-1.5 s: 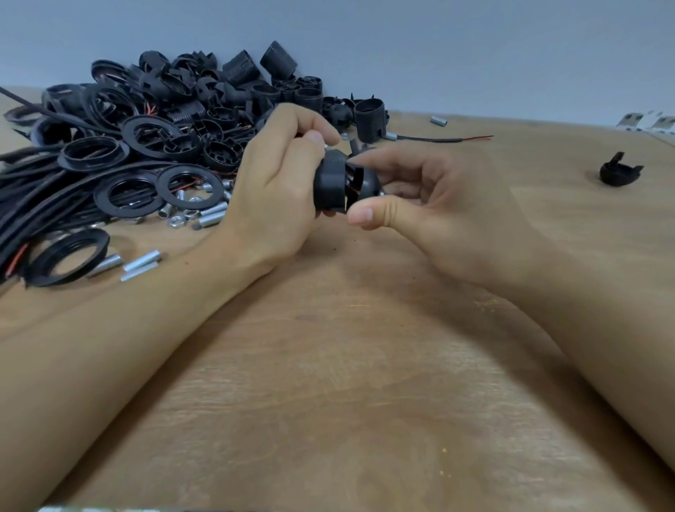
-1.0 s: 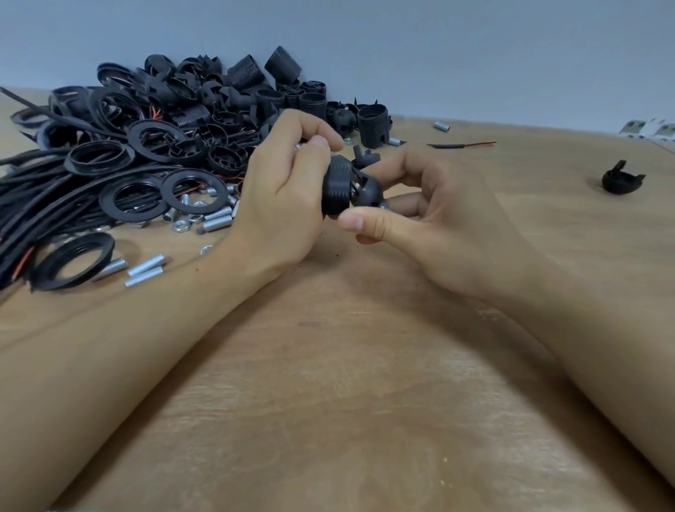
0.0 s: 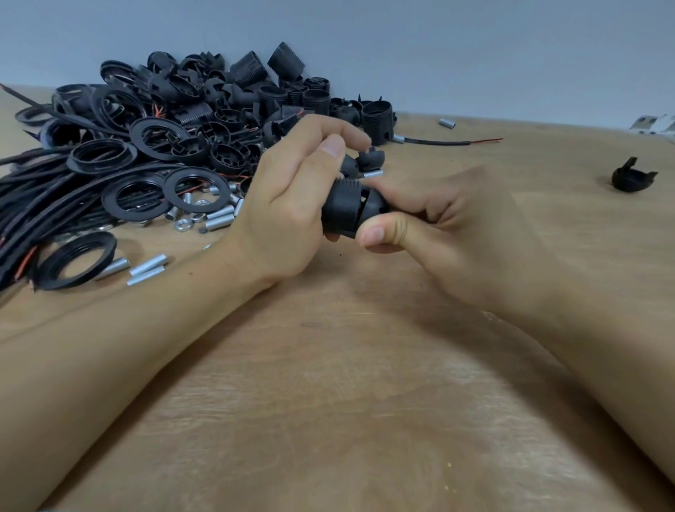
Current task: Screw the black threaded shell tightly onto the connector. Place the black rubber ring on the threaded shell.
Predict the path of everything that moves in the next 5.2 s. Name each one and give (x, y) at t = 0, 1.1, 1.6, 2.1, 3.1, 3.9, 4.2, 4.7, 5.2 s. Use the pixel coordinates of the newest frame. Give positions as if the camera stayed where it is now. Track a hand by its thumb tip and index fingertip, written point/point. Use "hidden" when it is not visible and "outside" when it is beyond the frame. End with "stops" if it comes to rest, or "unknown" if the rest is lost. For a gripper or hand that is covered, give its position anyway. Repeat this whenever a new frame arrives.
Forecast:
black threaded socket shell: (341, 207) (366, 185) (369, 188) (368, 193) (372, 191) (332, 192) (338, 200) (352, 220) (403, 153)
black socket cap with attached cable: (372, 207) (400, 187) (403, 189) (401, 194) (406, 193) (372, 200) (377, 214) (409, 187) (431, 169)
black ring: (197, 190) hidden hidden hidden hidden (303, 191) (315, 195) (332, 197) (344, 199)
left hand: (332, 139)/(363, 146) (235, 144)/(233, 127) (222, 158)/(246, 141) (201, 136)/(202, 89) (213, 131)/(198, 136) (310, 107)/(365, 134) (314, 83)/(377, 112) (354, 109)/(383, 120) (379, 204)/(361, 164)
right hand: (357, 220)/(355, 219) (374, 206)/(369, 182) (379, 209)/(375, 188) (377, 214)/(371, 186) (378, 210)/(370, 183) (341, 224)/(330, 159) (359, 173)/(345, 218) (354, 209)/(336, 214) (412, 147)/(415, 149)

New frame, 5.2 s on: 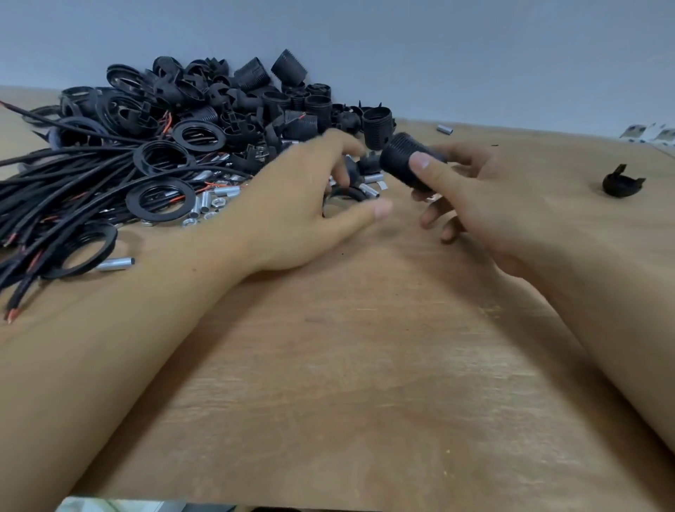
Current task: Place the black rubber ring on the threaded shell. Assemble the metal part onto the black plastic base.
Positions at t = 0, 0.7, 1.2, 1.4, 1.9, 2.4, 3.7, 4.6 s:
black threaded socket shell: (403, 157) (387, 145) (388, 165) (385, 166) (396, 155) (404, 157) (540, 157) (540, 157)
black socket cap with attached cable: (429, 172) (420, 160) (425, 169) (421, 180) (423, 172) (429, 174) (548, 175) (548, 175)
black ring: (346, 201) (364, 131) (367, 153) (362, 160) (378, 146) (387, 149) (539, 146) (539, 146)
threaded metal tube: hidden hidden hidden hidden (354, 192) (354, 192) (393, 194) (416, 190)
left hand: (380, 205)/(362, 167) (353, 132)/(357, 133) (364, 172)/(367, 112) (362, 186)/(368, 132) (248, 40)/(313, 83) (313, 87)/(330, 111) (315, 177)/(316, 175) (376, 212)/(364, 213)
right hand: (411, 152)/(414, 153) (397, 168)/(402, 134) (406, 177)/(393, 155) (414, 150)/(390, 181) (421, 146)/(392, 168) (427, 146)/(405, 159) (408, 190)/(403, 192) (417, 196)/(403, 186)

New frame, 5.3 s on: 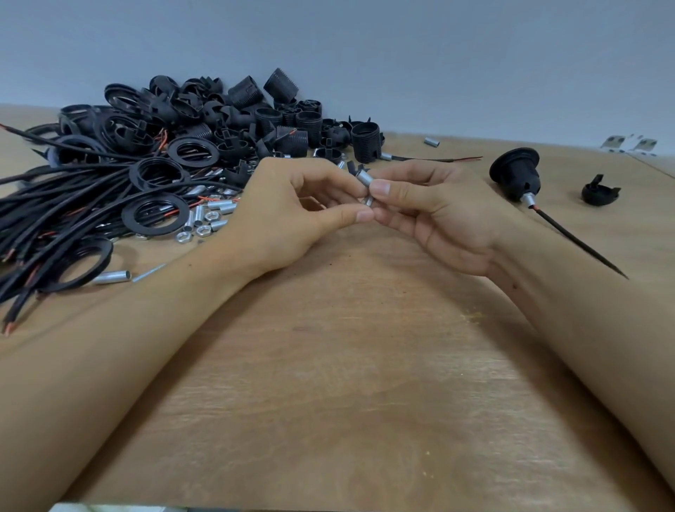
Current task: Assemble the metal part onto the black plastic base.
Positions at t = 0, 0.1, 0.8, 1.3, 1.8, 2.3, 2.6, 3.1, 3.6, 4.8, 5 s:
threaded metal tube: (366, 178) (369, 174) (364, 191) (360, 199) (370, 186) (380, 187) (378, 190) (379, 191) (380, 193) (383, 190) (370, 183)
small metal nut: (368, 201) (370, 198) (354, 189) (352, 198) (363, 185) (372, 187) (370, 190) (371, 191) (372, 192) (382, 190) (370, 182)
black plastic base cap: (337, 185) (337, 185) (337, 185) (337, 185) (337, 185) (337, 185) (337, 185) (337, 185) (337, 185) (324, 190) (329, 170)
left hand: (369, 215)/(363, 197) (370, 214)/(366, 194) (356, 200)/(356, 185) (362, 212)/(358, 185) (334, 208)/(352, 157) (326, 207)/(351, 135) (337, 215)/(349, 133) (329, 200)/(338, 132) (342, 218)/(355, 141) (330, 200)/(327, 168) (334, 186)/(340, 152)
right hand: (380, 189)/(368, 181) (385, 186)/(370, 179) (372, 200)/(367, 196) (369, 197)/(363, 197) (379, 178)/(373, 188) (385, 173)/(383, 192) (383, 175)/(379, 195) (384, 174)/(381, 196) (382, 174)/(379, 195) (391, 179)/(386, 190) (379, 176)/(374, 183)

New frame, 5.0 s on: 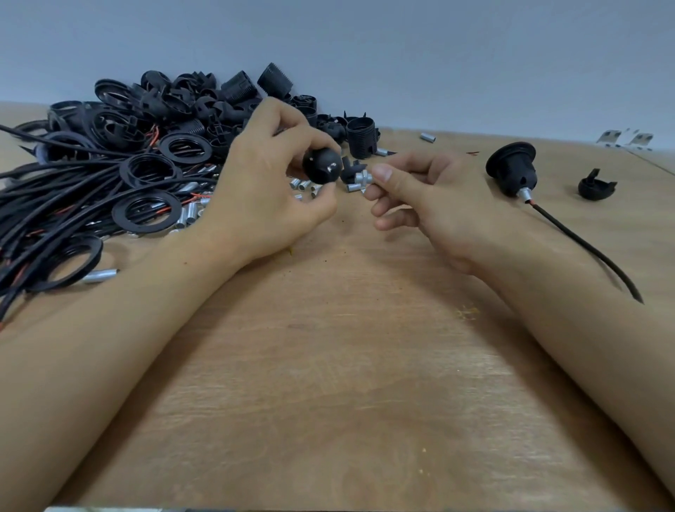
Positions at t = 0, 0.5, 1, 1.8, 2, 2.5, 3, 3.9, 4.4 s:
threaded metal tube: (365, 177) (366, 176) (359, 175) (369, 165) (362, 163) (358, 173) (366, 175) (366, 183) (370, 191)
small metal nut: (365, 177) (367, 176) (361, 174) (373, 164) (367, 163) (359, 173) (366, 175) (363, 183) (365, 191)
black plastic base cap: (323, 165) (340, 177) (313, 156) (317, 159) (329, 169) (339, 172) (344, 171) (345, 181) (349, 190)
left hand: (328, 181)/(335, 147) (346, 194)/(346, 153) (324, 178)/(335, 136) (330, 195)/(344, 132) (344, 190)/(339, 130) (371, 197)/(353, 138) (359, 171)/(362, 171) (364, 197)/(356, 165) (365, 204)/(358, 174)
right hand: (374, 171)/(369, 178) (375, 178)/(374, 169) (371, 178)/(371, 171) (383, 159)/(389, 163) (374, 171)/(378, 160) (367, 177)/(367, 172) (376, 175)/(369, 162) (367, 161)/(372, 200) (371, 157)/(383, 222)

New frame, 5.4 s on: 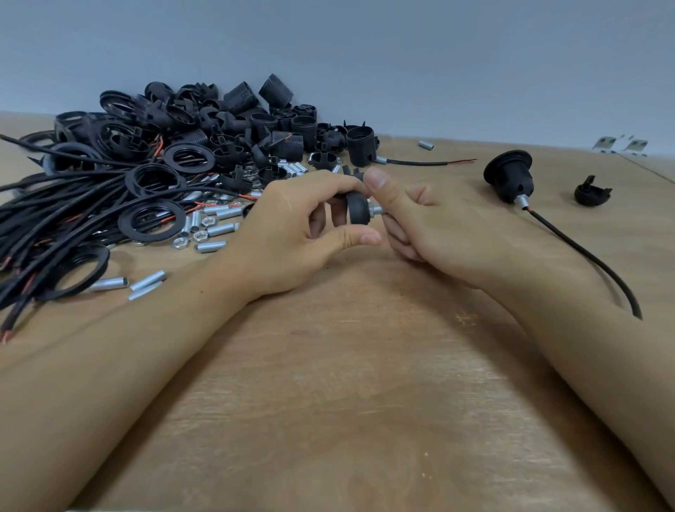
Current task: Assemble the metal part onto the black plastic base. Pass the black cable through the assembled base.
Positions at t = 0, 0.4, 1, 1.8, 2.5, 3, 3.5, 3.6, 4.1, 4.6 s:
threaded metal tube: (376, 209) (370, 207) (377, 201) hidden hidden hidden hidden hidden hidden (383, 173)
small metal nut: (372, 209) (368, 207) (376, 201) hidden hidden hidden hidden hidden hidden (382, 173)
black plastic base cap: (356, 208) (350, 205) (356, 196) (394, 160) (466, 120) (386, 156) (391, 151) (391, 151) (383, 154) (362, 168)
black cable with red and black wires: hidden hidden hidden (346, 197) (332, 135) (218, 158) (229, 159) (228, 158) (227, 161) (210, 175)
left hand: (377, 225)/(368, 193) (373, 226)/(363, 190) (196, 172)/(203, 168) (352, 167)/(369, 156) (236, 99)/(279, 143) (315, 134)/(339, 157) (310, 126)/(341, 133) (310, 127)/(341, 134) (315, 133)/(344, 142) (342, 155)/(349, 158)
right hand: (374, 167)/(403, 238) (365, 182)/(397, 230) (378, 179)/(382, 215) (400, 163)/(365, 180) (473, 119)/(456, 131) (404, 148)/(380, 150) (403, 164)/(387, 156) (402, 166)/(385, 157) (400, 167)/(378, 164) (391, 178)/(363, 175)

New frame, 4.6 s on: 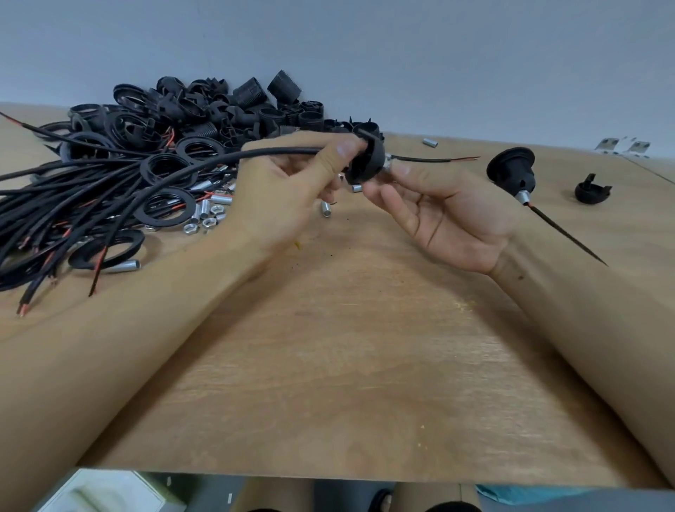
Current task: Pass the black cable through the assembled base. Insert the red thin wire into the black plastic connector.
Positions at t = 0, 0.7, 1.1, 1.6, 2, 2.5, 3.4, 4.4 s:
threaded metal tube: (387, 163) hidden hidden (346, 198) (364, 212) hidden hidden (402, 215)
small metal nut: (386, 163) hidden hidden (351, 198) (367, 212) hidden hidden (404, 219)
black plastic base cap: (367, 157) (358, 164) (372, 217) (367, 195) (382, 209) (420, 201) (420, 239) (412, 234)
black cable with red and black wires: (221, 160) (328, 114) (410, 154) (433, 167) (403, 201) (372, 193) (407, 214) (431, 247)
left hand: (348, 144)/(354, 148) (365, 160)/(375, 168) (396, 231)/(378, 235) (375, 211)/(368, 173) (385, 213)/(369, 215) (343, 188)/(341, 184) (292, 164)/(290, 171) (306, 151)/(291, 141)
right hand: (395, 167)/(368, 165) (367, 197)/(349, 218) (404, 132)/(378, 151) (402, 153)/(436, 167) (377, 146)/(398, 97) (382, 200)/(371, 195) (384, 183)/(373, 164) (387, 188)/(371, 172)

